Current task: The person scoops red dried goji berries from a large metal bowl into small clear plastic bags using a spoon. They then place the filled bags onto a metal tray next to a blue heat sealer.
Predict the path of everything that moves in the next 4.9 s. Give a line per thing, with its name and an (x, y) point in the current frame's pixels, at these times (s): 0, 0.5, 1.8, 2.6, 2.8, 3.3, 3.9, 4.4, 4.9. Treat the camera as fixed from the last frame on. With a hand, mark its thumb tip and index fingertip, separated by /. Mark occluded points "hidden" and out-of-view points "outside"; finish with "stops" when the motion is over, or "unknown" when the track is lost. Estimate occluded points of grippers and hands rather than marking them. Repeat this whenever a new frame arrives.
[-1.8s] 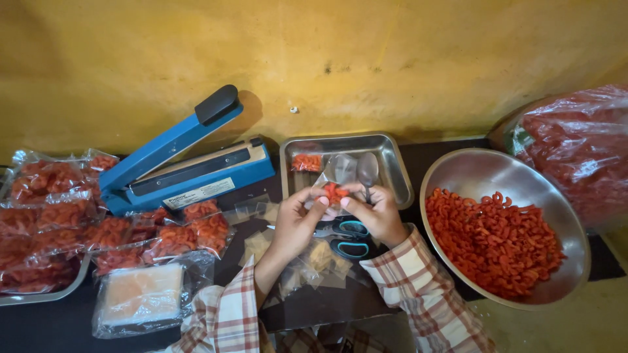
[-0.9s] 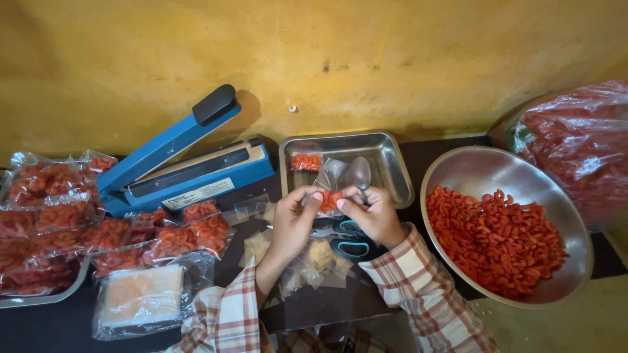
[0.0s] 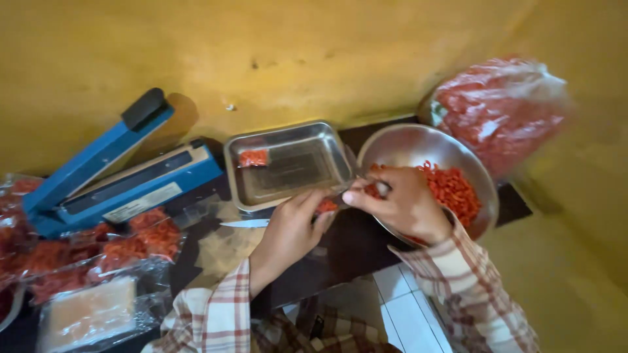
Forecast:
small clear plastic bag of red berries: (331, 203) (374, 159) (404, 160) (408, 166) (407, 165) (407, 166) (409, 170) (408, 164) (402, 153)
metal spoon: (365, 179) (441, 149) (471, 163) (468, 155) (466, 154) (464, 153) (467, 160) (444, 146) (412, 186)
left hand: (329, 212)/(330, 191) (376, 171)/(375, 150) (407, 164)/(406, 151) (411, 174)/(407, 155) (410, 173)/(407, 156) (412, 173)/(409, 156) (413, 179)/(402, 170) (416, 180)/(409, 150) (410, 158)/(401, 138)
right hand: (354, 191)/(361, 187) (450, 138)/(442, 152) (472, 163)/(481, 170) (468, 155)/(477, 154) (469, 154)/(476, 155) (465, 154)/(474, 155) (468, 157)/(482, 165) (446, 153)/(465, 158) (413, 185)/(429, 186)

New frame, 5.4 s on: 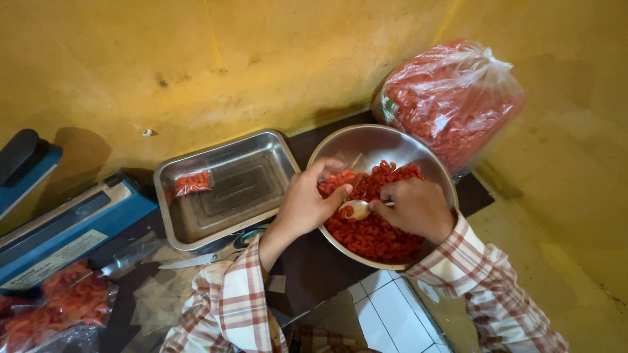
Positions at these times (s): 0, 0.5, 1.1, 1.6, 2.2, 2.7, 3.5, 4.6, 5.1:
small clear plastic bag of red berries: (341, 181) (342, 183) (345, 184) (342, 184) (343, 186) (345, 191) (344, 188) (333, 220) (194, 269)
metal spoon: (376, 206) (371, 208) (371, 211) (369, 215) (423, 179) (393, 165) (402, 161) hidden (373, 236)
left hand: (348, 187)/(340, 164) (350, 192)/(343, 168) (353, 193)/(344, 169) (352, 194)/(345, 168) (350, 196)/(343, 167) (357, 206)/(354, 176) (358, 201)/(351, 176) (344, 238)/(346, 205) (181, 270)/(181, 256)
right hand: (373, 205)/(385, 201) (366, 210)/(378, 207) (368, 212)/(382, 208) (365, 217)/(378, 212) (426, 181)/(432, 185) (391, 161)/(403, 169) (395, 158)/(412, 163) (356, 221)/(359, 211) (216, 256)/(213, 253)

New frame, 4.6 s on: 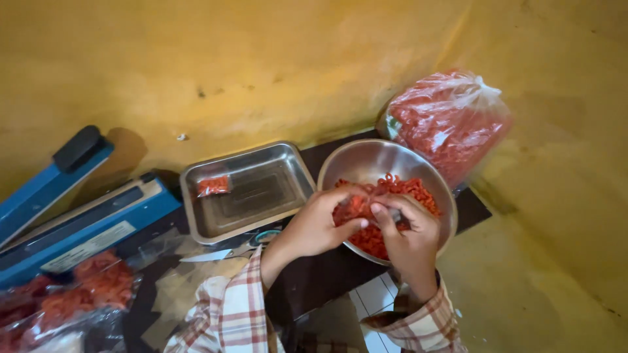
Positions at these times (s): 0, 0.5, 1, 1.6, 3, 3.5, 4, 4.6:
small clear plastic bag of red berries: (355, 207) (233, 245) (203, 216) (218, 213) (201, 219) (207, 214) stops
left hand: (365, 222)/(367, 193) (225, 243)/(225, 231) (197, 217)/(193, 214) (218, 231)/(212, 209) (215, 226)/(201, 206) (213, 227)/(212, 209) (199, 221)/(202, 206) (203, 222)/(203, 209)
right hand: (375, 207)/(378, 200) (251, 236)/(248, 233) (215, 206)/(215, 201) (234, 201)/(233, 199) (229, 215)/(224, 204) (228, 210)/(225, 207) (225, 209)/(226, 203) (222, 216)/(219, 203)

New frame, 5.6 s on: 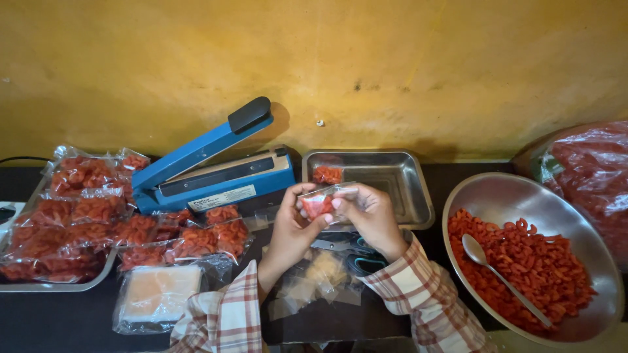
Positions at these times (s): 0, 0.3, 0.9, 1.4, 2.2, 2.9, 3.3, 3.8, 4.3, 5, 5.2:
small clear plastic bag of red berries: (321, 204) (350, 191) (329, 206) (323, 214) (326, 207) (322, 197) (322, 190) (320, 191) (327, 203) (324, 199) (316, 200)
left hand: (328, 215)/(315, 187) (281, 193)/(284, 175) (329, 213)/(309, 177) (327, 215)/(320, 186) (318, 205)/(317, 200) (307, 199)/(313, 196) (306, 198)/(312, 190) (303, 198)/(295, 177) (319, 206)/(315, 186) (311, 203)/(313, 197) (291, 197)/(300, 177)
right hand: (338, 201)/(336, 196) (362, 188)/(360, 185) (350, 203)/(347, 197) (334, 212)/(333, 206) (334, 198)/(337, 200) (334, 198)/(326, 194) (338, 194)/(335, 189) (340, 192)/(343, 190) (338, 195)/(331, 194) (341, 195)/(331, 191) (331, 204)/(327, 197)

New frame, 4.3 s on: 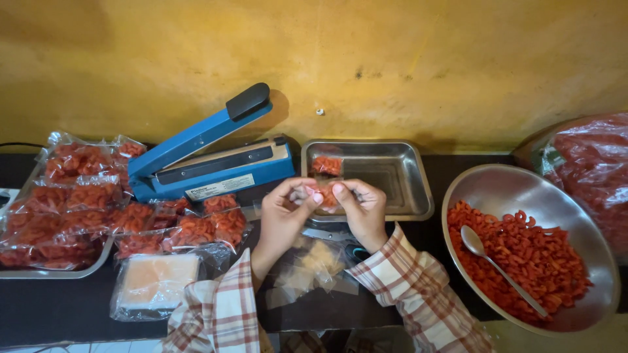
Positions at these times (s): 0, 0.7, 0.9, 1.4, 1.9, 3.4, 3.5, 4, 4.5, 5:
small clear plastic bag of red berries: (327, 195) (325, 191) (316, 192) (320, 188) (321, 188) (326, 187) (327, 188) (357, 158) (331, 185) (327, 177)
left hand: (319, 198)/(315, 177) (311, 195)/(312, 189) (291, 188)/(299, 168) (316, 199)/(304, 163) (316, 198)/(312, 192) (315, 200)/(315, 184) (315, 199)/(315, 184) (288, 176)/(288, 162) (324, 214)/(321, 205) (320, 212)/(321, 204)
right hand: (339, 187)/(332, 186) (341, 187)/(331, 183) (332, 196)/(328, 189) (333, 194)/(330, 188) (332, 196)/(330, 187) (330, 198)/(328, 186) (330, 199)/(328, 187) (362, 171)/(362, 159) (335, 191)/(338, 176) (329, 188)/(336, 172)

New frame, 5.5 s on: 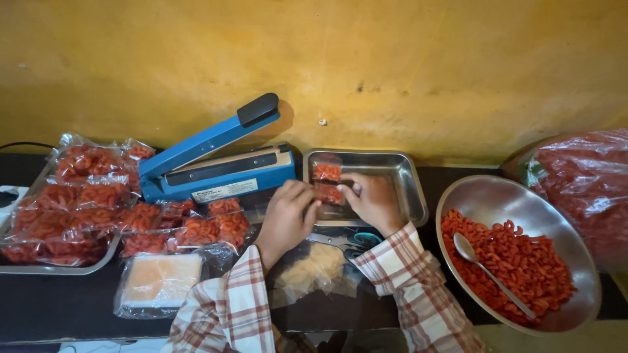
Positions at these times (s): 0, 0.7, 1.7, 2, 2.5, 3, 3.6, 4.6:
left hand: (318, 205)/(320, 197) (359, 259)/(348, 254) (409, 330)/(414, 303) outside outside (402, 329)/(412, 302) (289, 162)/(286, 156) (257, 132)/(258, 132)
right hand: (339, 190)/(341, 179) (329, 217)/(330, 209) (335, 142)/(334, 136) (320, 140)/(318, 131) (377, 116)/(374, 117) (332, 155)/(331, 153) (246, 293)/(262, 283) outside

